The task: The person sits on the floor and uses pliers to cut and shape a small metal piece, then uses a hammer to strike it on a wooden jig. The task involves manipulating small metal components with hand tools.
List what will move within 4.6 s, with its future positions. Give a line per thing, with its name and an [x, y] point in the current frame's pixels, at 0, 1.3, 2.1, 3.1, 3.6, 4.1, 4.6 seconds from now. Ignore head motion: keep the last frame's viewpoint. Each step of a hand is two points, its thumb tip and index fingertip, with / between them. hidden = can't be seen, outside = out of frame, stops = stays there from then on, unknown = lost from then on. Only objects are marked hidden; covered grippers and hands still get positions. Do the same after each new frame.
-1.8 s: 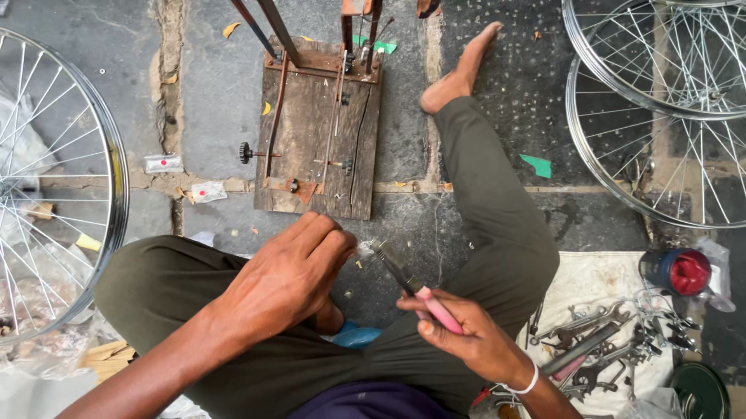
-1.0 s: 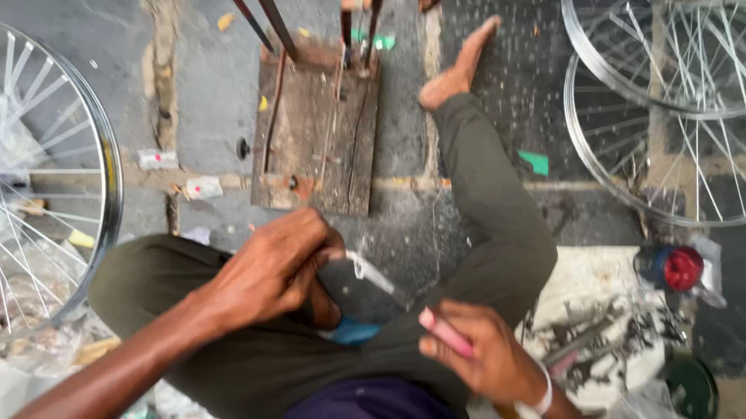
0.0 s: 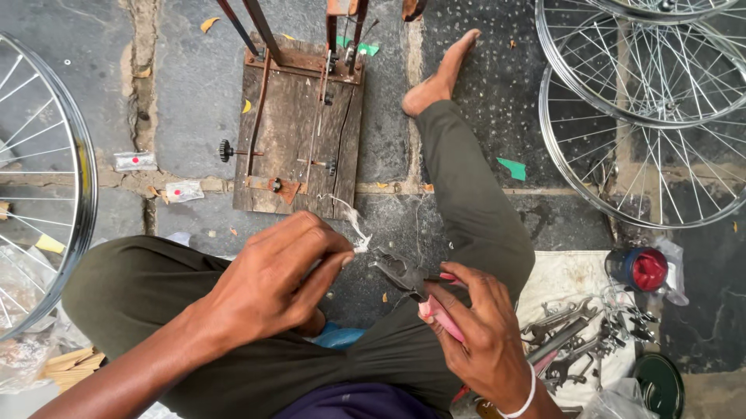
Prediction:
pink-handled pliers: [424, 298] [410, 249] [402, 311] [397, 164] [387, 149] [423, 153] [423, 153]
wheel truing jig with wooden base: [298, 128] [298, 128] [298, 128] [330, 131] [322, 119] stops
small metal nail: [358, 249] hidden hidden hidden hidden hidden [374, 218]
white string: [353, 219] [381, 215] [329, 167] [305, 203] [297, 187] [363, 206] [373, 218]
left hand: [342, 263]/[342, 252] [298, 182]/[294, 186] [346, 166]/[353, 170] [309, 215]/[315, 211] [312, 190]/[318, 192] [354, 212]/[360, 218] [364, 223]/[366, 225]
right hand: [425, 316]/[429, 285] [402, 265]/[406, 287] [421, 332]/[422, 338] [386, 190]/[387, 181] [385, 181]/[391, 173] [395, 191]/[382, 190] [379, 207]/[372, 200]

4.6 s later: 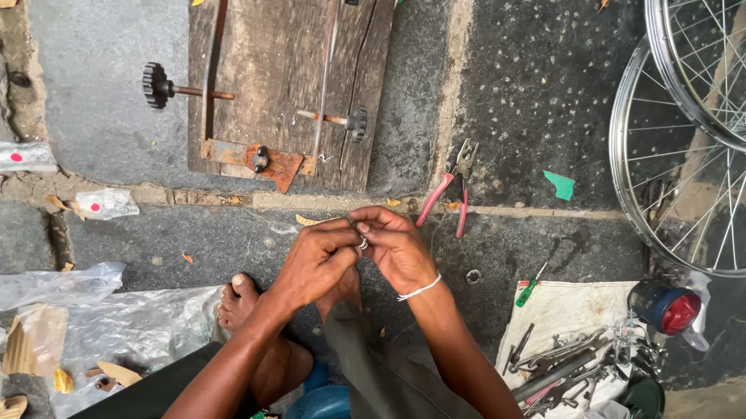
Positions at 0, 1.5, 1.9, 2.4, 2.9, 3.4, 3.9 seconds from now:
small metal nail: [362, 241] [392, 233] [394, 248] [391, 246] [401, 255] [399, 255] [394, 233]
white string: [362, 244] [379, 231] [333, 225] [319, 206] [323, 214] [312, 208] [329, 203]
left hand: [349, 252]/[351, 251] [355, 235]/[361, 207] [382, 258]/[388, 247] [378, 253]/[383, 243] [375, 272]/[393, 252] [388, 260]/[388, 262] [382, 245]/[382, 238]
right hand: [370, 226]/[361, 212] [401, 239]/[400, 233] [409, 244]/[403, 243] [401, 248]/[399, 240] [442, 237]/[431, 252] [407, 252]/[404, 252] [406, 255]/[405, 244]

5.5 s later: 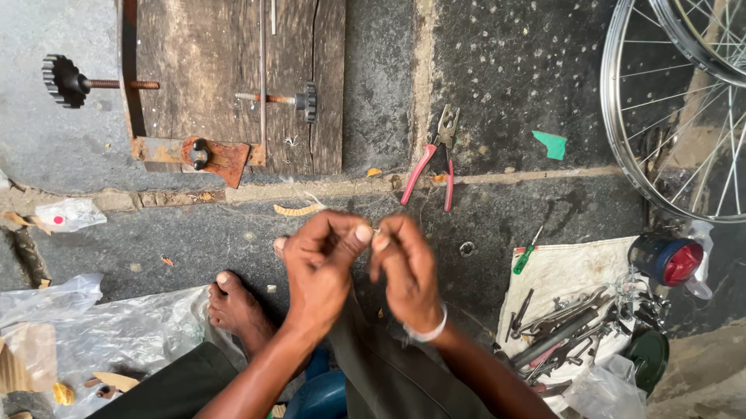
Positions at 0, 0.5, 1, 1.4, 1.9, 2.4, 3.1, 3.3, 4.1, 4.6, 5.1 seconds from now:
pink-handled pliers: [438, 151] [438, 151] [438, 151] [438, 151] [438, 151] [438, 151] [439, 226] [407, 268] [389, 266] [401, 269] [390, 275]
small metal nail: [375, 230] [375, 226] [394, 238] [403, 242] [400, 240] [386, 235] [356, 214] [359, 215] [352, 216] hidden hidden
white string: [315, 200] [315, 199] [326, 213] [335, 225] [341, 186] [318, 189] [335, 194] [329, 179] [309, 177] [317, 181] [319, 173]
left hand: [367, 232]/[368, 233] [363, 236]/[361, 231] [361, 240]/[359, 244] [371, 260]/[372, 260] [388, 255]/[389, 232] [378, 245]/[363, 211] [350, 228]/[326, 193] [351, 226]/[318, 188] [345, 228]/[331, 197] [359, 227]/[361, 211] [358, 215]/[354, 220]
right hand: [384, 241]/[380, 241] [403, 240]/[395, 210] [409, 242]/[405, 247] [418, 234]/[413, 233] [418, 247]/[418, 235] [434, 176]/[457, 161] [431, 266]/[423, 233] [423, 290]/[416, 272] [406, 298]/[402, 277] [406, 293]/[413, 265] [402, 297]/[392, 308]

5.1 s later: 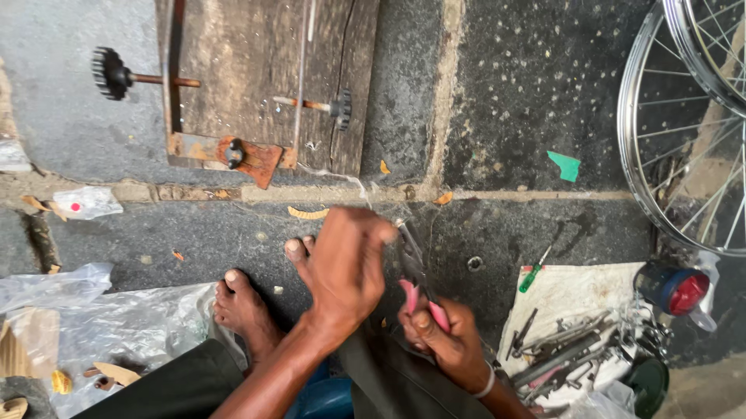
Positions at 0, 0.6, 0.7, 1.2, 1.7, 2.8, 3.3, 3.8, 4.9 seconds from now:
pink-handled pliers: [420, 283] [405, 281] [402, 273] [424, 266] [425, 277] [396, 273] [410, 261] [383, 251] [378, 251]
small metal nail: hidden [364, 224] [364, 215] [382, 219] [381, 232] hidden [356, 219] [355, 212] [362, 217]
white string: [350, 180] [348, 199] [347, 188] [376, 193] [372, 193] [359, 192] [364, 196] [340, 189] [336, 189]
left hand: [384, 223]/[379, 228] [349, 234]/[360, 216] [348, 225]/[354, 214] [365, 223]/[360, 222] [363, 237]/[369, 254] [352, 238]/[352, 227] [348, 224]/[341, 223] [348, 223]/[345, 220] [356, 228]/[355, 224]
right hand: [418, 307]/[406, 318] [401, 303]/[409, 302] [398, 302]/[415, 307] [415, 296]/[432, 309] [416, 298]/[432, 307] [400, 303]/[394, 299] [410, 321]/[393, 309] [381, 290]/[347, 274] [372, 288]/[347, 288]

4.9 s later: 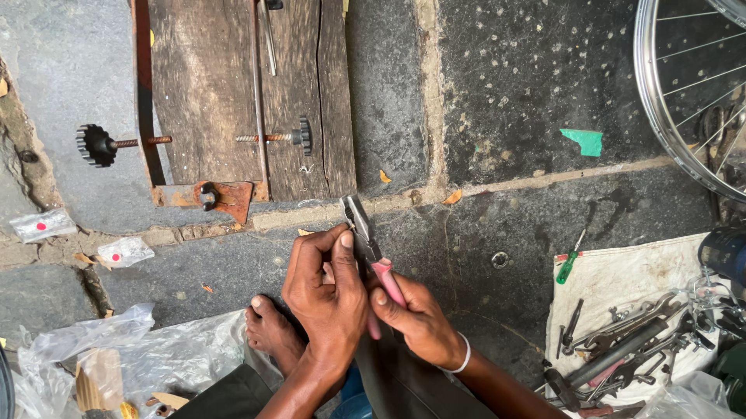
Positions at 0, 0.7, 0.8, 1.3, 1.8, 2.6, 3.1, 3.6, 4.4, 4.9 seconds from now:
pink-handled pliers: [373, 256] [467, 204] [475, 198] [475, 204] stops
small metal nail: [350, 225] hidden hidden hidden [338, 175] hidden hidden [322, 195] hidden hidden
white string: [312, 203] [408, 173] [414, 149] stops
left hand: [344, 237]/[344, 233] [296, 218]/[310, 230] [295, 189]/[297, 191] [360, 244]/[362, 255] [325, 196]/[320, 174] [335, 180]/[333, 160] [327, 182]/[331, 176] [322, 180]/[321, 173] [325, 193]/[329, 185] [335, 181]/[340, 173]
right hand: [374, 293]/[355, 294] [455, 211]/[444, 212] [459, 210]/[454, 212] [378, 239]/[377, 233] [355, 179]/[356, 176] [350, 181]/[344, 177] [347, 205]/[349, 179] [326, 219]/[328, 202] [394, 273]/[397, 264] [610, 365]/[617, 351]

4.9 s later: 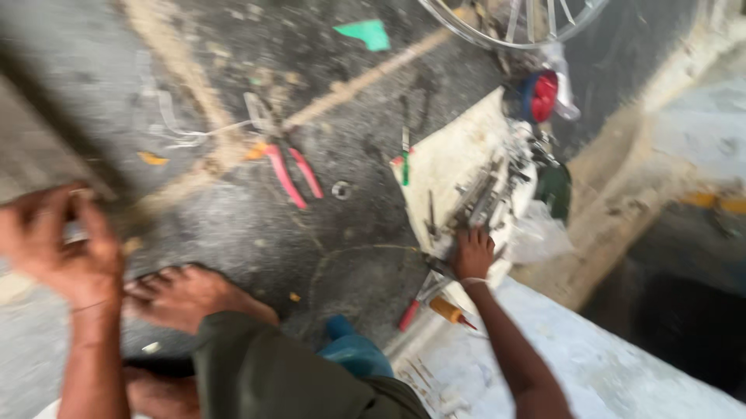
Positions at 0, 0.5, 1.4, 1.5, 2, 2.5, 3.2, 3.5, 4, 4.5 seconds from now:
ball-peen hammer: [472, 221] [447, 277] [88, 259] [82, 270] [49, 278] [110, 240] [101, 266] [104, 257] [94, 266] [98, 258]
wheel truing jig with wooden base: [35, 157] [35, 157] [35, 157] [35, 157] [35, 157] [35, 157] outside outside outside outside
left hand: [83, 212]/[85, 200] [135, 200]/[122, 188] [156, 195]/[143, 184] [152, 196]/[138, 185] [159, 193]/[148, 185] [150, 193]/[141, 188] [144, 192]/[141, 183] [162, 192]/[154, 168] [164, 188]/[154, 163] [162, 185]/[152, 157]
right hand: [463, 256]/[463, 242] [455, 283]/[458, 267] [196, 228]/[200, 187] [191, 226]/[198, 185] [177, 228]/[174, 190] [199, 217]/[202, 179] [202, 229]/[206, 190] [201, 224]/[204, 187] [192, 224]/[188, 190] [201, 223]/[200, 185]

